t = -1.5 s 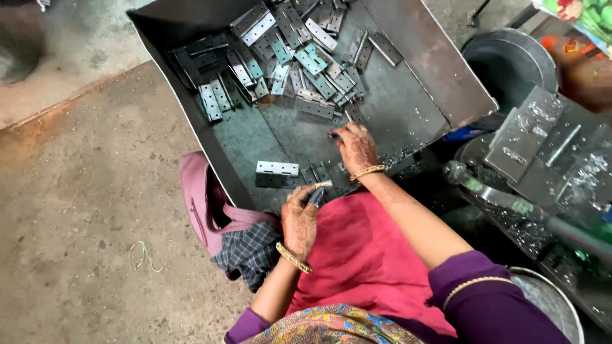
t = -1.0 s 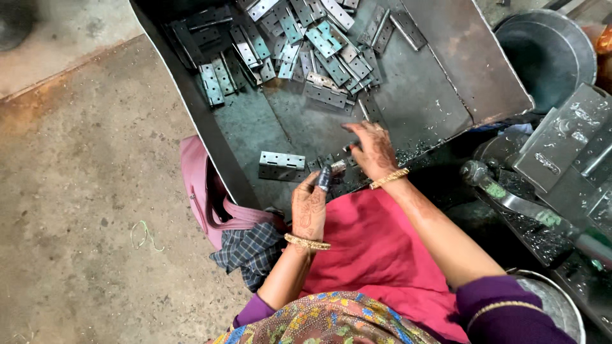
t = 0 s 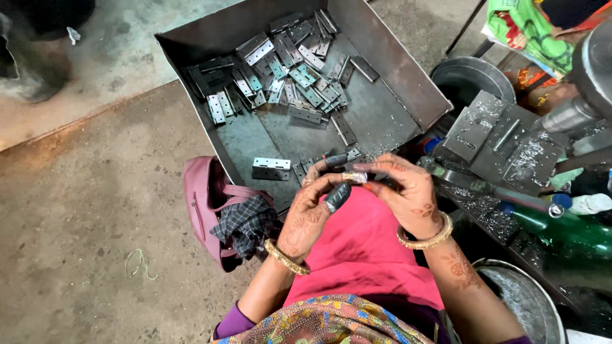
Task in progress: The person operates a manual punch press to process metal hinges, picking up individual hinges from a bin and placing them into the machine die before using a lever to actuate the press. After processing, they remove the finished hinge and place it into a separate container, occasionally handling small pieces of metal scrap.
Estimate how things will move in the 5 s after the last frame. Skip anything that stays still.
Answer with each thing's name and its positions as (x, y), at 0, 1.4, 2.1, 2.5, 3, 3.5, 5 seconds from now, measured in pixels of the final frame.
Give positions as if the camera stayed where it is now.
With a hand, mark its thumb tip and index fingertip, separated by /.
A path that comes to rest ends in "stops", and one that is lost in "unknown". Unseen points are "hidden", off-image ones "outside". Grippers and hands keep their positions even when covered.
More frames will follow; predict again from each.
blue and white paper wrapper: (355, 178) (376, 182) (366, 181) (381, 188) (375, 204) (366, 209) (369, 205)
left hand: (347, 197)/(354, 181) (366, 204)/(357, 167) (348, 185)/(344, 174) (358, 186)/(355, 175) (365, 191)/(359, 182) (358, 189)/(353, 179) (359, 184)/(358, 179)
right hand: (369, 185)/(360, 167) (398, 184)/(399, 186) (378, 198)/(383, 177) (409, 179)/(406, 181) (383, 192)/(387, 184) (371, 196)/(380, 188) (374, 191)/(378, 184)

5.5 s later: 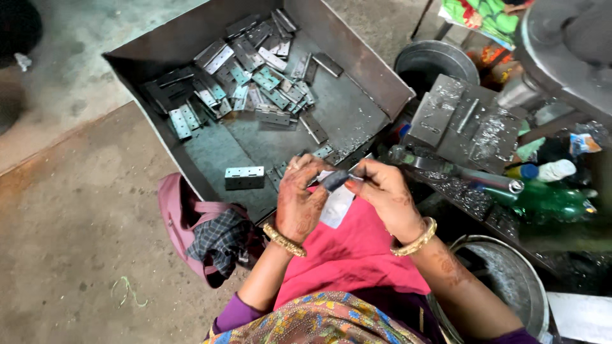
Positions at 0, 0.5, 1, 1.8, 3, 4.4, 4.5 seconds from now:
blue and white paper wrapper: (337, 203) (341, 207) (371, 226) (366, 198) (343, 190) (316, 154) (320, 158)
left hand: (332, 183)/(332, 172) (342, 190)/(346, 177) (358, 204)/(364, 192) (307, 163)/(304, 143) (333, 183)/(339, 180) (307, 164)/(305, 145) (308, 165)/(309, 142)
right hand: (347, 183)/(353, 185) (354, 196)/(357, 183) (382, 211)/(387, 206) (378, 192)/(376, 192) (354, 182)/(357, 180) (323, 153)/(324, 154) (325, 153)/(325, 153)

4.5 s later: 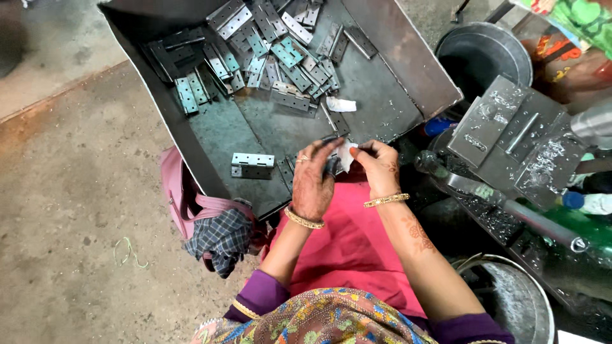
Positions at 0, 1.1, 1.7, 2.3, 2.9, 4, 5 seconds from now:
blue and white paper wrapper: (346, 156) (349, 166) (355, 167) (304, 145) (320, 148) (357, 223) (383, 228)
black finger guard: hidden hidden hidden (320, 148) (335, 154) (379, 220) (374, 217)
left hand: (332, 167)/(338, 142) (341, 178)/(350, 164) (337, 181)/(343, 164) (300, 165)/(298, 150) (307, 180)/(313, 157) (347, 245)/(353, 222) (360, 248)/(389, 243)
right hand: (353, 151)/(353, 151) (360, 157)/(358, 155) (368, 169)/(368, 153) (326, 151)/(324, 141) (341, 159)/(334, 150) (385, 232)/(370, 205) (386, 245)/(387, 209)

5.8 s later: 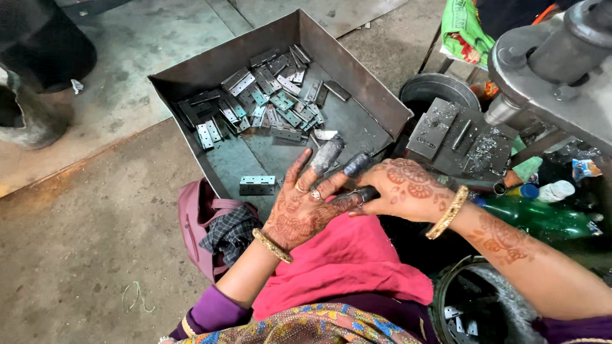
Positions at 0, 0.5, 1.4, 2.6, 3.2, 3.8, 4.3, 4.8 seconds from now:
bent metal press lever: (461, 184) (461, 184) (461, 184) (461, 184) (461, 184) (461, 184) (443, 212) (432, 207)
steel butt hinge: (286, 135) (286, 135) (286, 135) (286, 135) (286, 135) (286, 135) (294, 150) (315, 153)
left hand: (339, 205)/(359, 196) (337, 213)/(365, 197) (339, 232)/(367, 206) (341, 257)/(361, 226) (343, 248)/(361, 227) (325, 202)/(329, 192) (285, 151)/(284, 143) (321, 168)/(317, 160)
right hand: (362, 212)/(361, 185) (367, 206)/(366, 188) (361, 204)/(361, 197) (352, 229)/(354, 218) (352, 223)/(353, 215) (425, 177)/(439, 167) (468, 249)/(472, 240) (440, 250)/(453, 232)

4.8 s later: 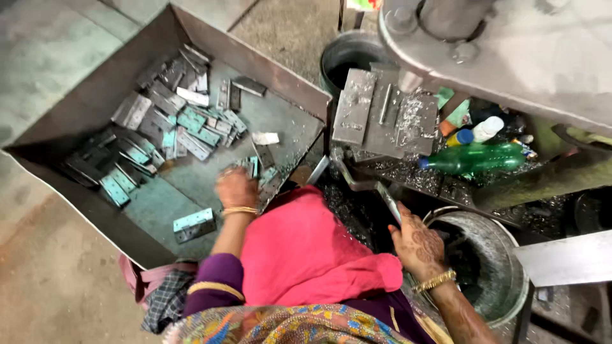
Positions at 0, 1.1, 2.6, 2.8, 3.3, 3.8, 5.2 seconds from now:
bent metal press lever: (373, 186) (373, 197) (383, 189) (378, 195) stops
steel butt hinge: (239, 170) (363, 87) (387, 142) (387, 142) hidden hidden hidden
left hand: (255, 179)/(248, 173) (375, 118)/(373, 108) (369, 161)/(367, 153) (374, 159)/(370, 150) (378, 140)/(373, 130) (379, 133)/(376, 118) (375, 132)/(370, 131)
right hand: (393, 227)/(400, 203) (386, 235)/(394, 219) (383, 222)/(396, 198) (379, 225)/(388, 199) (383, 233)/(396, 214) (384, 231)/(395, 215) (388, 230)/(395, 211)

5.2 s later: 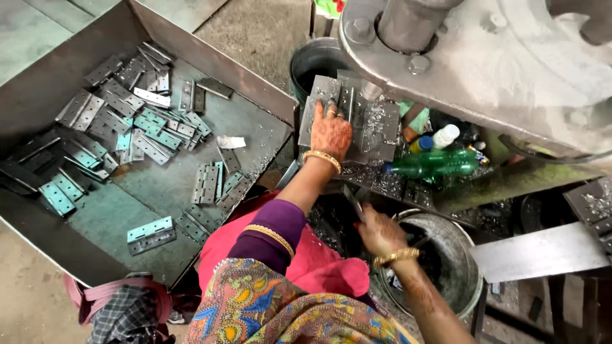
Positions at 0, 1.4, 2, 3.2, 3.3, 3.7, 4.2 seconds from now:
steel butt hinge: (349, 105) (352, 92) stops
steel butt hinge: (205, 184) (198, 181) (207, 172) (342, 135) (342, 131) (345, 120) (349, 117)
left hand: (345, 132)/(340, 131) (201, 192)/(187, 185) (214, 193)/(210, 179) (347, 160)/(341, 148) (345, 157)/(340, 147) (345, 143)/(343, 132) (345, 142)/(341, 130)
right hand: (358, 227)/(364, 208) (356, 234)/(363, 224) (354, 217)/(366, 199) (348, 223)/(366, 198) (349, 222)/(365, 203) (359, 223)/(366, 207) (362, 217)/(369, 202)

